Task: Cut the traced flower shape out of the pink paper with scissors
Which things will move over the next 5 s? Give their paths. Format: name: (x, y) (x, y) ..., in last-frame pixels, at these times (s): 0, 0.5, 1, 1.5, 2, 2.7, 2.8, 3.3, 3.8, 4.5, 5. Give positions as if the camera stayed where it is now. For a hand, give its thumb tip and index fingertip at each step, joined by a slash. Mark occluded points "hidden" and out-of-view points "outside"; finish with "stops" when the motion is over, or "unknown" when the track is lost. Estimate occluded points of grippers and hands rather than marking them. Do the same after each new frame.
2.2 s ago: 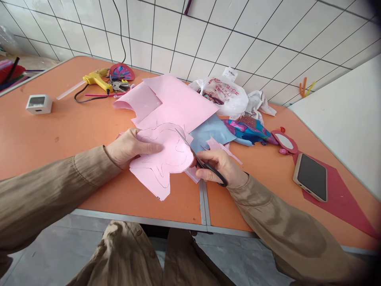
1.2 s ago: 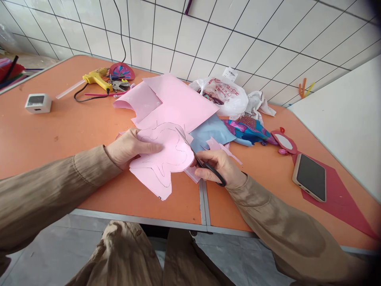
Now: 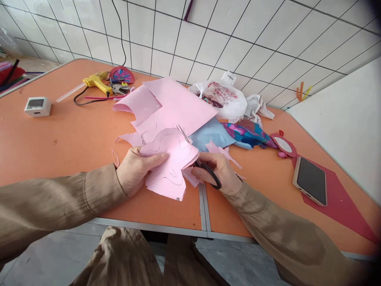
pink paper with traced flower: (170, 159) (170, 159) (170, 160) (171, 160) (172, 160) (170, 160) (170, 160) (169, 161) (168, 160) (159, 144) (167, 156)
black-handled scissors: (198, 161) (198, 161) (198, 161) (199, 162) (199, 163) (200, 162) (201, 162) (202, 162) (201, 162) (205, 149) (211, 144)
left hand: (176, 158)/(171, 150) (178, 158)/(170, 157) (177, 157)/(171, 155) (176, 157)/(172, 154) (176, 155)/(172, 155) (176, 154)/(171, 151) (176, 155)/(170, 151) (175, 155)/(170, 145) (175, 155)/(168, 146) (166, 140)/(158, 137) (173, 154)/(170, 144)
right hand: (185, 170)/(190, 172) (183, 170)/(189, 171) (183, 170)/(190, 172) (183, 171)/(191, 173) (183, 173)/(189, 171) (186, 170)/(192, 171) (187, 170)/(192, 170) (188, 172)/(193, 169) (187, 173)/(194, 169) (201, 155)/(195, 156) (203, 151)/(196, 146)

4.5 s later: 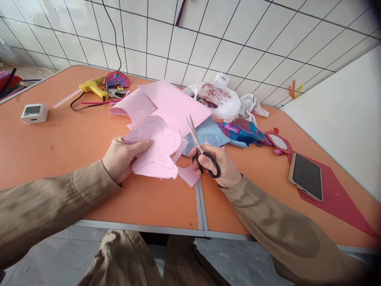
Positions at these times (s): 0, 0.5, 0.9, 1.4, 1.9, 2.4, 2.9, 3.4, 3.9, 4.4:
pink paper with traced flower: (154, 146) (162, 157) (168, 168) (165, 169) (167, 170) (167, 172) (166, 165) (166, 168) (172, 146) (168, 150)
black-handled scissors: (199, 149) (204, 144) (200, 145) (206, 141) (198, 147) (191, 156) (194, 152) (194, 151) (209, 140) (203, 143)
left hand: (160, 141)/(153, 139) (167, 155)/(165, 146) (173, 162)/(164, 169) (172, 163)/(171, 157) (172, 165)/(170, 159) (173, 169)/(172, 165) (171, 159)/(170, 158) (171, 164)/(169, 162) (169, 150)/(173, 157) (171, 151)/(168, 152)
right hand: (195, 155)/(191, 156) (196, 151)/(191, 146) (182, 159)/(186, 148) (189, 150)/(193, 145) (186, 156)/(185, 152) (176, 174)/(178, 162) (178, 167)/(182, 158) (179, 164)/(181, 156) (190, 148)/(192, 142) (184, 152)/(189, 150)

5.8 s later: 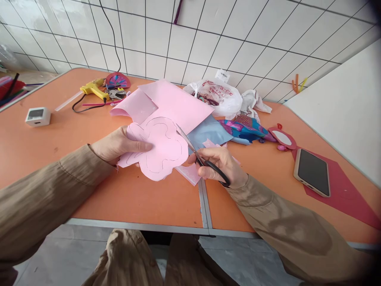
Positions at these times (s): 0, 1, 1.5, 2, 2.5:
right hand: (195, 172)/(190, 167) (192, 173)/(188, 165) (192, 175)/(188, 167) (189, 176)/(190, 169) (188, 180)/(190, 168)

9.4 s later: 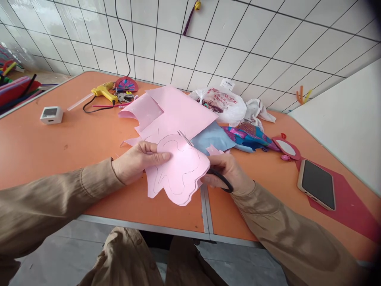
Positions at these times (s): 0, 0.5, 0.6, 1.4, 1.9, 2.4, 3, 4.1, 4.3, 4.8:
pink paper with traced flower: (177, 167) (180, 168) (180, 168) (180, 169) (181, 168) (177, 166) (176, 186) (178, 165) (178, 166) (179, 159)
black-handled scissors: (210, 169) (211, 170) (211, 170) (212, 170) (215, 170) (211, 168) (209, 150) (206, 150) (206, 150) (212, 147)
left hand: (179, 156)/(172, 164) (182, 157)/(178, 168) (182, 156)/(179, 169) (180, 157)/(176, 167) (179, 156)/(177, 165) (174, 156)/(171, 162) (178, 175)/(174, 179) (179, 156)/(174, 163) (180, 158)/(176, 164) (173, 147)/(174, 157)
right hand: (197, 179)/(197, 176) (200, 178)/(197, 177) (200, 178)/(197, 177) (196, 179)/(199, 177) (198, 175)/(194, 171) (195, 178)/(191, 168) (192, 170)/(191, 153) (189, 166)/(189, 151) (190, 165)/(187, 149) (192, 161)/(194, 147)

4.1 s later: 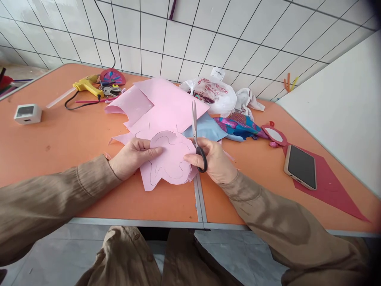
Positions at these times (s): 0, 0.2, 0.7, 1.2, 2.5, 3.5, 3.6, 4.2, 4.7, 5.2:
pink paper with traced flower: (169, 159) (170, 160) (170, 153) (170, 152) (162, 141) (164, 128) (166, 128) (156, 122) (159, 123) (160, 128)
black-handled scissors: (196, 141) (197, 142) (202, 138) (204, 139) (198, 151) (179, 154) (178, 153) (174, 149) (172, 155) (172, 157)
left hand: (169, 149)/(165, 157) (170, 151)/(168, 159) (162, 141)/(165, 151) (170, 149)/(170, 143) (161, 140)/(160, 146) (166, 126)/(162, 123) (168, 125)/(163, 122) (157, 121)/(150, 125) (155, 122)/(150, 130) (158, 125)/(156, 127)
right hand: (181, 159)/(181, 144) (181, 158)/(178, 142) (184, 154)/(185, 140) (183, 154)/(185, 139) (186, 152)/(191, 143) (182, 156)/(179, 153) (181, 156)/(177, 153) (182, 156)/(180, 154) (180, 158)/(174, 161) (180, 159)/(172, 165)

